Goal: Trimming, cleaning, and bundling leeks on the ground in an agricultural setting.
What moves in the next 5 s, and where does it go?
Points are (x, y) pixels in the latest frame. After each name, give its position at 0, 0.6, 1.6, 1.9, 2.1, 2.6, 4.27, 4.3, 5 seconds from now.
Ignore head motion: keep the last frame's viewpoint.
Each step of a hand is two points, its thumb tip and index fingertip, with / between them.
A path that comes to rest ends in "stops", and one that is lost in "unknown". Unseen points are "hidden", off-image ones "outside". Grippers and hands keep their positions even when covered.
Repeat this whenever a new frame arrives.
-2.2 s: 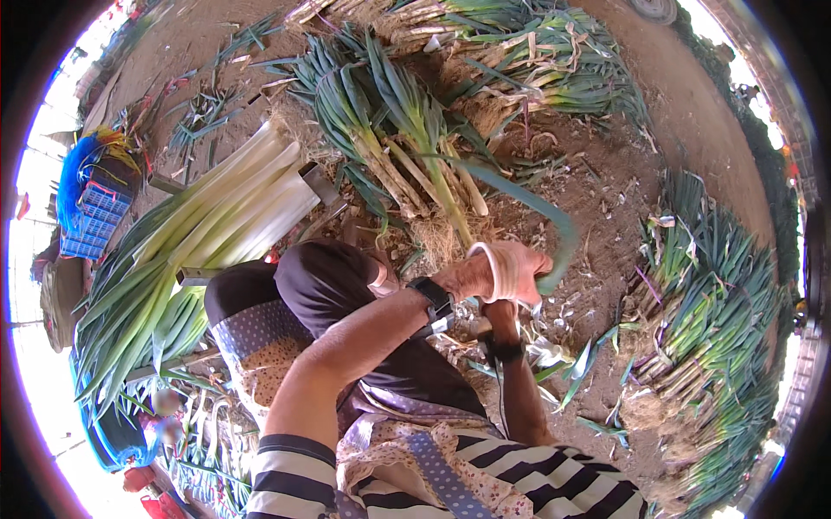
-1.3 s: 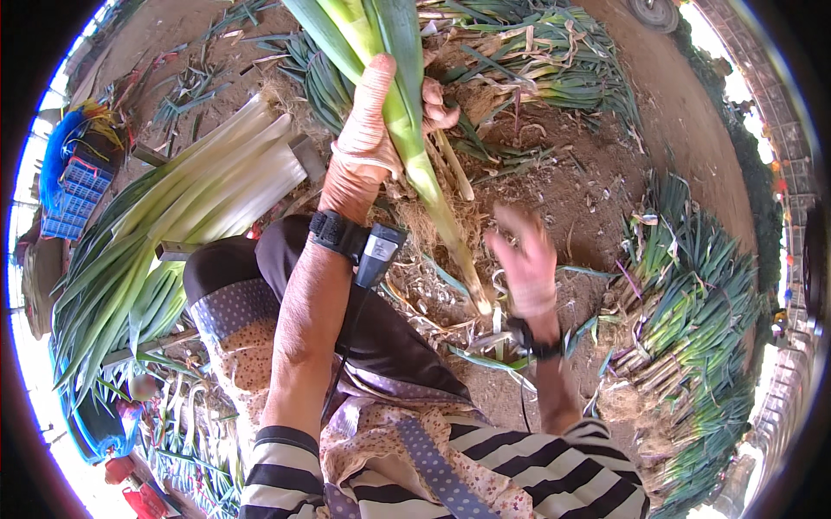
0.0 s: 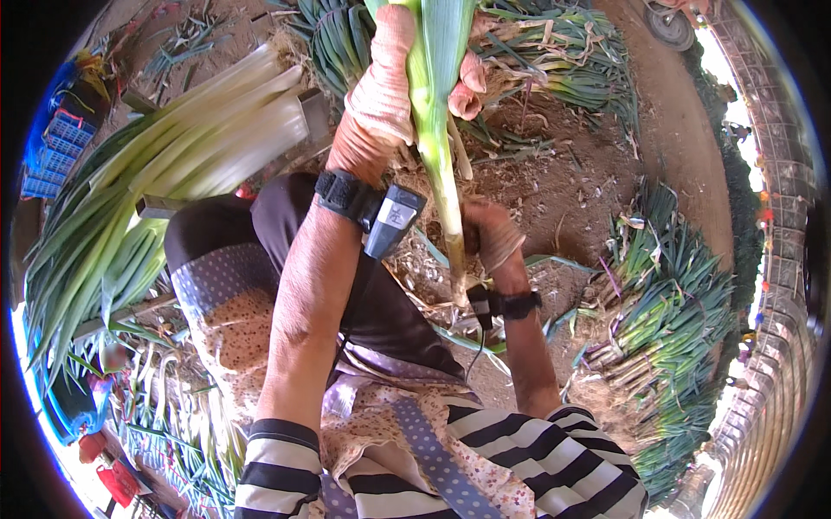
long leek with green leaves: (435, 143) (438, 133) (434, 71) (431, 63) (440, 70) (433, 99) (403, 101) (394, 99) (392, 129)
left hand: outside/(483, 29) (324, 7)/(440, 5) (360, 8)/(445, 23) (406, 15)/(422, 23) (432, 32)/(429, 27) (425, 27)/(403, 19) (284, 38)/(445, 9) (275, 41)/(439, 5) (254, 18)/(384, 13)
right hand: (459, 218)/(457, 218) (538, 246)/(552, 225) (477, 198)/(477, 185) (457, 182)/(494, 140) (449, 146)/(492, 87) (511, 289)/(512, 231) (453, 161)/(457, 151) (459, 167)/(461, 161) (532, 298)/(542, 286)

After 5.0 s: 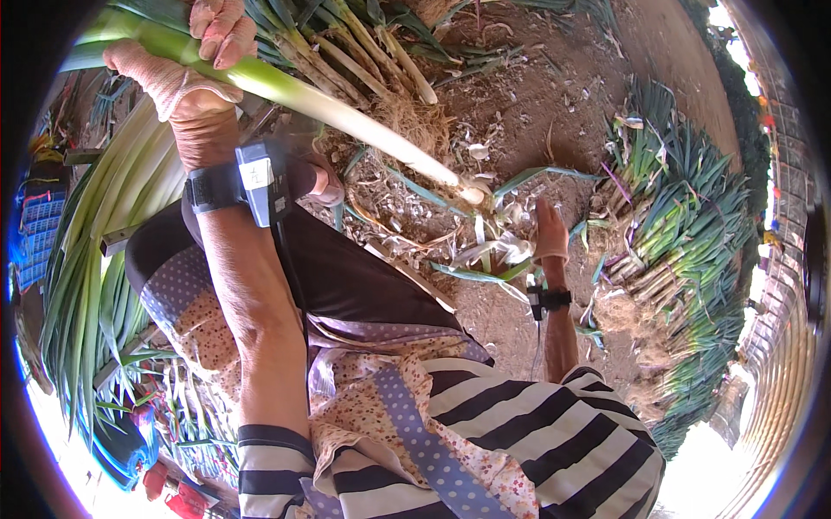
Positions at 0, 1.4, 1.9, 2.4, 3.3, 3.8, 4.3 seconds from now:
long leek with green leaves: (266, 82) (279, 79) (267, 63) (281, 67) (299, 66) (258, 83) (250, 89)
left hand: (91, 70)/outside (146, 62)/(195, 39) (167, 40)/(203, 34) (184, 18)/(236, 13) (188, 5)/outside (131, 39)/(207, 8) (155, 26)/(216, 2)
right hand: (528, 217)/(536, 201) (459, 163)/(486, 132) (413, 151)/(455, 108) (432, 133)/(426, 109) (398, 142)/(395, 145) (423, 166)/(424, 148) (486, 242)/(490, 238)

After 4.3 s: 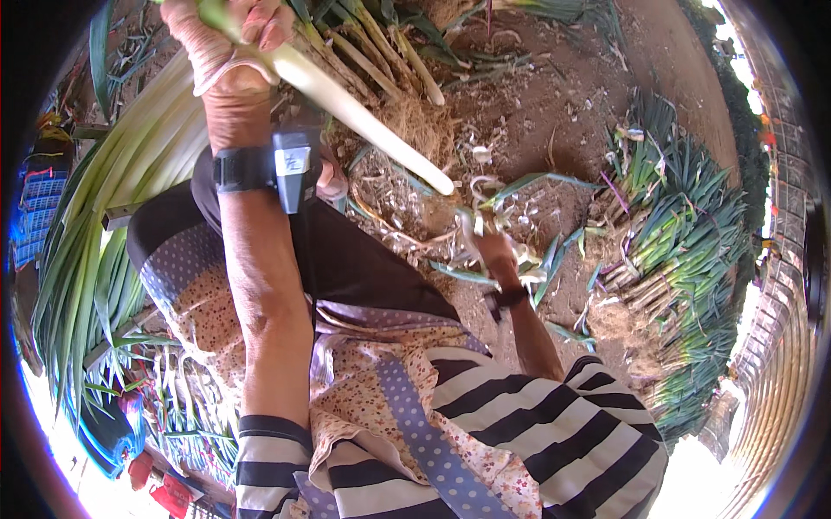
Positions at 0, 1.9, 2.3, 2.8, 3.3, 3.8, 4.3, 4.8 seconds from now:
long leek with green leaves: (286, 62) hidden hidden (76, 169) (83, 165) (79, 154) (79, 154) hidden
peeled leek with white stalk: hidden hidden hidden (107, 176) (107, 176) (113, 165) (102, 141) (93, 134)
right hand: (489, 244)/(493, 240) outside (156, 38)/(148, 24) (199, 44)/(197, 37) (205, 37)/(204, 36) (175, 85)/(177, 62) (154, 79)/(160, 54) (148, 83)/(154, 64)

